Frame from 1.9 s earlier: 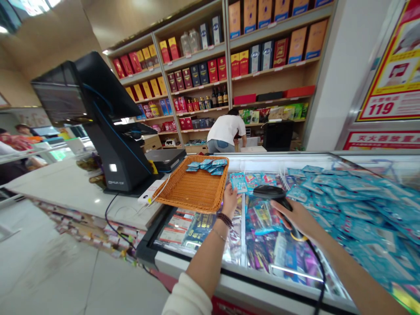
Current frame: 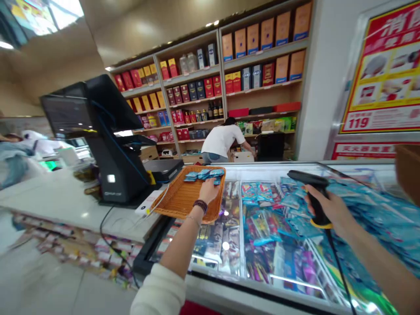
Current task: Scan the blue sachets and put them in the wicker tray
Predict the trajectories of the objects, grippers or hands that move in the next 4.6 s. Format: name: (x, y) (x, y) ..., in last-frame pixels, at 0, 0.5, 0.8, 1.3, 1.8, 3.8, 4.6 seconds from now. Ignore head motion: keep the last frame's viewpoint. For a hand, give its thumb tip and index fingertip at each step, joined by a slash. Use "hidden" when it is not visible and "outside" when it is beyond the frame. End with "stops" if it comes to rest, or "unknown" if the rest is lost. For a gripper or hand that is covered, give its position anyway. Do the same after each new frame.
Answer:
black and yellow barcode scanner: (316, 194) (282, 203) (280, 202) (279, 205) (282, 205) outside (317, 199)
blue sachet: hidden hidden hidden (215, 177) (250, 197) (320, 191) hidden
left hand: (218, 187)/(218, 181) (217, 169)/(218, 174) unknown
right hand: (301, 186)/(307, 194) (272, 195)/(277, 205) (271, 194)/(274, 202) (269, 199)/(273, 210) (272, 204)/(279, 216) (419, 204)/outside (304, 191)/(308, 202)

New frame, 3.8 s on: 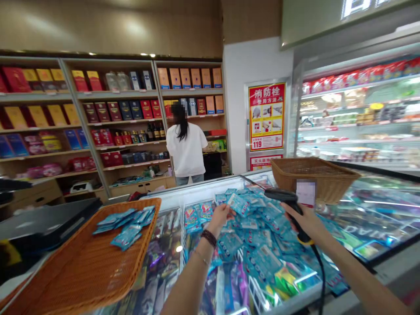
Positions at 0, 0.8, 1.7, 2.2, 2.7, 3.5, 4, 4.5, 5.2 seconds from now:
black and yellow barcode scanner: (293, 210) (234, 215) (211, 234) (217, 232) (208, 238) (207, 241) (235, 223) (303, 214) (241, 214)
blue sachet: hidden hidden (118, 235) (172, 217) (176, 222) (181, 228) (178, 228) (234, 198) hidden
left hand: (235, 201)/(233, 210) (152, 220)/(154, 215) (108, 244)/(106, 241) (174, 223)/(166, 226) unknown
right hand: (278, 203)/(288, 216) (224, 211)/(230, 218) (201, 229)/(209, 240) (207, 226)/(213, 234) (200, 237)/(209, 251) (199, 239)/(208, 254) (225, 220)/(234, 228) (289, 206)/(296, 215) (231, 209)/(236, 214)

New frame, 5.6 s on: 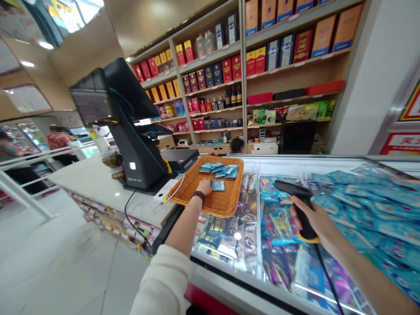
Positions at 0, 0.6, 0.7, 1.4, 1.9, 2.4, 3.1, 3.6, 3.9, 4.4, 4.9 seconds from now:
black and yellow barcode scanner: (301, 205) (312, 208) (313, 208) (306, 211) (305, 213) (375, 213) outside (415, 216) (318, 200) (311, 206) (310, 206)
blue sachet: (217, 186) (231, 171) (245, 171) (265, 189) (265, 190) (275, 191) hidden hidden hidden hidden hidden
left hand: (212, 188)/(213, 181) (231, 177)/(230, 173) (246, 177)/(245, 175) (268, 198)/(264, 195) (266, 197)/(263, 194) (276, 193)/(271, 194) outside/(407, 176) (263, 176)/(266, 171) (225, 173)/(224, 167) (222, 169)/(220, 172) (221, 185)/(215, 179)
right hand: (290, 196)/(290, 202) (300, 200)/(301, 207) (302, 199)/(302, 207) (294, 203)/(299, 218) (292, 206)/(300, 222) (359, 200)/(358, 212) outside (389, 199)/(386, 208) (306, 191)/(309, 200) (299, 197)/(302, 207) (298, 198)/(301, 207)

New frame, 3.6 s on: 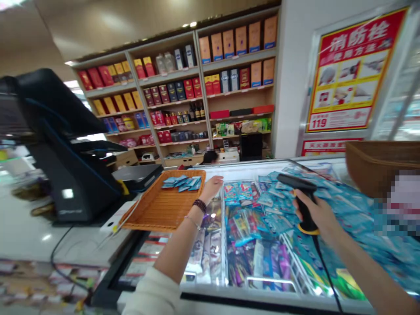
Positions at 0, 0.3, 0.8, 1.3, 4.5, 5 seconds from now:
black and yellow barcode scanner: (303, 199) (256, 198) (253, 205) (253, 205) (387, 208) (268, 196)
blue sachet: hidden hidden (187, 184) (185, 193) hidden hidden
left hand: (221, 184)/(223, 180) (189, 186)/(188, 180) (186, 182)/(185, 185) (185, 199)/(179, 194) (284, 177)/(282, 168) (189, 186)/(189, 180)
right hand: (290, 190)/(292, 196) (248, 193)/(252, 199) (245, 198)/(249, 207) (244, 200)/(248, 207) (365, 193)/(368, 201) (260, 189)/(263, 196)

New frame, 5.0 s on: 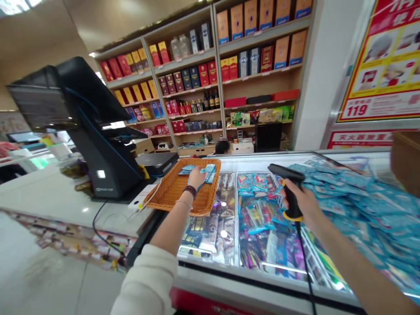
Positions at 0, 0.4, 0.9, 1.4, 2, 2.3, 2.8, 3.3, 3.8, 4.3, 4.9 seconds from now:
black and yellow barcode scanner: (291, 187) (265, 200) (267, 201) (267, 201) (267, 203) (265, 203) (268, 201) (381, 191) (384, 194) (273, 192) (267, 201)
blue sachet: hidden hidden (210, 168) (238, 186) (237, 187) (238, 187) (235, 187) (281, 175) hidden hidden hidden
right hand: (282, 179)/(284, 187) (257, 193)/(258, 199) (258, 193)/(259, 198) (258, 194)/(260, 200) (258, 196)/(260, 206) (257, 196)/(261, 208) (261, 195)/(264, 206) (365, 178)/(364, 186) (367, 181)/(365, 189) (264, 185)/(266, 191) (258, 193)/(260, 198)

